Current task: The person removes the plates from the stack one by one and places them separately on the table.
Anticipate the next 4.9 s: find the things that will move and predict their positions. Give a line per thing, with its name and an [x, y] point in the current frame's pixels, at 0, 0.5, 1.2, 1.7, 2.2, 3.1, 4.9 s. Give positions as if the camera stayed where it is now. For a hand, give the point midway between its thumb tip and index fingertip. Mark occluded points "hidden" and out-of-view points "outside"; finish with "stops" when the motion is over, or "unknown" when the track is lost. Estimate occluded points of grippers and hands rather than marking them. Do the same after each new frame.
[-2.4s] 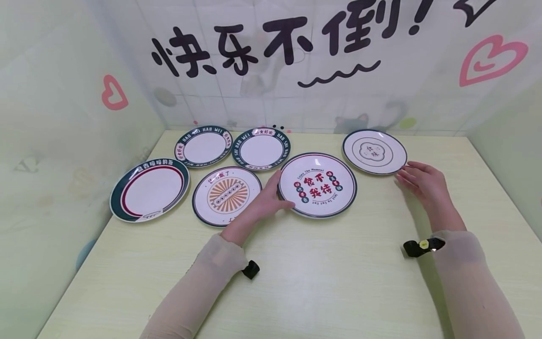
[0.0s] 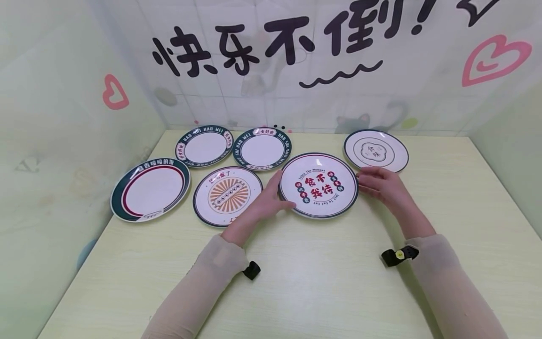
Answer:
white plate with red Chinese characters: [318, 185] [318, 185] [326, 187] [339, 182] [361, 173] hidden [440, 151]
right hand: [351, 174] [343, 178] [352, 181] [367, 179] [387, 175] unknown

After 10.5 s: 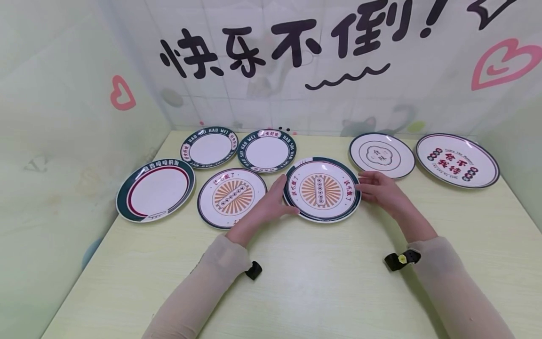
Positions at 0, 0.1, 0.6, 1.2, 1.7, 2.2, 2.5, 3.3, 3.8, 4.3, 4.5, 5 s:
white plate with orange sunburst: [323, 190] [323, 190] [323, 190] [322, 191] [322, 190] [323, 190] [323, 190] [326, 189] [331, 188] [336, 188] stops
right hand: [348, 179] [347, 180] [345, 182] [345, 182] [345, 182] [346, 183] [346, 184] [348, 184] [353, 182] [358, 181] [359, 181] [363, 180]

